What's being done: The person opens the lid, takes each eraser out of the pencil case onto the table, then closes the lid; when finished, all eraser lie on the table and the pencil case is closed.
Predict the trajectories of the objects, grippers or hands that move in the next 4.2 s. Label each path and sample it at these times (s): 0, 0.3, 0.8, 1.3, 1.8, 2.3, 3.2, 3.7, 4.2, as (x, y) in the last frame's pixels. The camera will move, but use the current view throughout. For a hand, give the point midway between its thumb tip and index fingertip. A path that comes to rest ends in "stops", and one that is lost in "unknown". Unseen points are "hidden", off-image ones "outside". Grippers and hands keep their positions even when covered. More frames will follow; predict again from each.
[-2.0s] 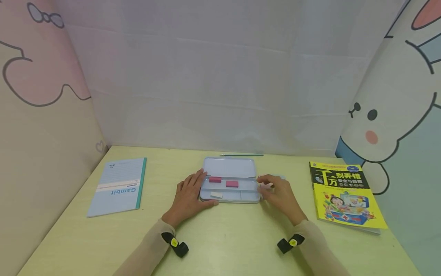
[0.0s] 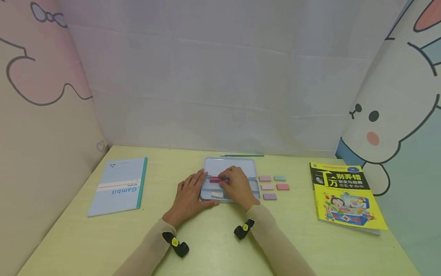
dark pink-red eraser: (216, 179) (216, 180) (220, 177) (225, 177) (234, 180) (247, 183) (262, 187) (275, 190) (282, 193)
right hand: (218, 181) (218, 181) (223, 179) (226, 181) (235, 183) (246, 182) (261, 186) (275, 188) (283, 191)

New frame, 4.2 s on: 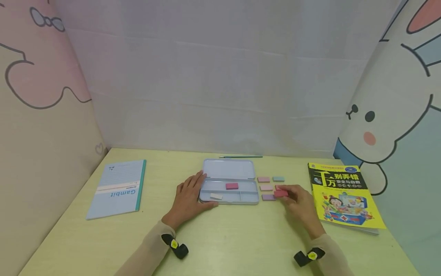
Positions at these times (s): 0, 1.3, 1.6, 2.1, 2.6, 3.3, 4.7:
right hand: (281, 192) (284, 197) (280, 194) (268, 184) (252, 183) (239, 184) (232, 185)

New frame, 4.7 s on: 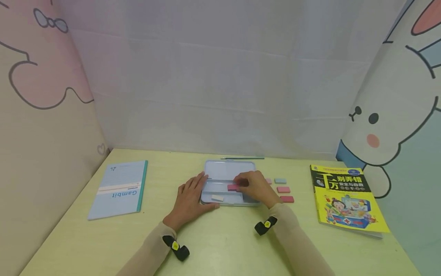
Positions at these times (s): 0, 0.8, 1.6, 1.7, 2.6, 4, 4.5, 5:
bright pink eraser: (234, 187) (240, 185) (255, 185) (257, 186) (269, 199) (272, 208) stops
right hand: (234, 186) (243, 183) (256, 185) (258, 186) (269, 198) (272, 207) stops

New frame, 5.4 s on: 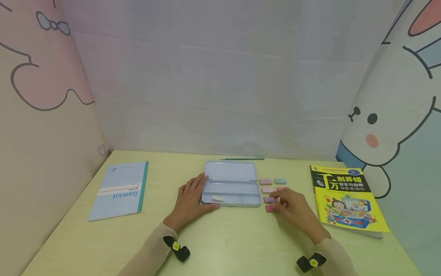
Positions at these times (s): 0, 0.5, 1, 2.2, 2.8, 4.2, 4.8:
white eraser: (218, 199) (218, 199) (218, 199) (217, 198) (222, 195) (235, 190) (252, 192)
right hand: (271, 200) (258, 193) (239, 191) (218, 196) (218, 196) (232, 189) (250, 191)

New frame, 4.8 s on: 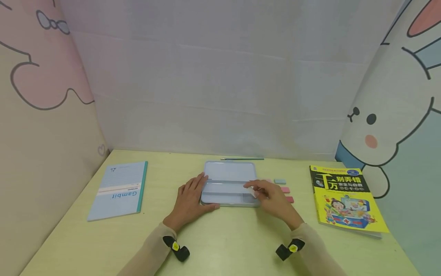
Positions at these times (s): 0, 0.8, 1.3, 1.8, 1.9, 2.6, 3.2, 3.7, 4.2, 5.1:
white eraser: (252, 192) (270, 196) (279, 198) (286, 206) stops
right hand: (250, 191) (268, 191) (281, 195) (288, 202) (289, 203) (291, 204) (287, 195) (270, 175) (255, 162) (253, 155)

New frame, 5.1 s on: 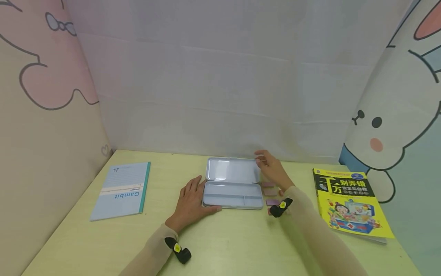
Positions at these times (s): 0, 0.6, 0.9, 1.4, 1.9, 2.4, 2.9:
light blue pencil case: (234, 182) (234, 186) (233, 188) (233, 190) stops
right hand: (255, 157) (256, 159) (253, 167) (250, 181) (248, 190) stops

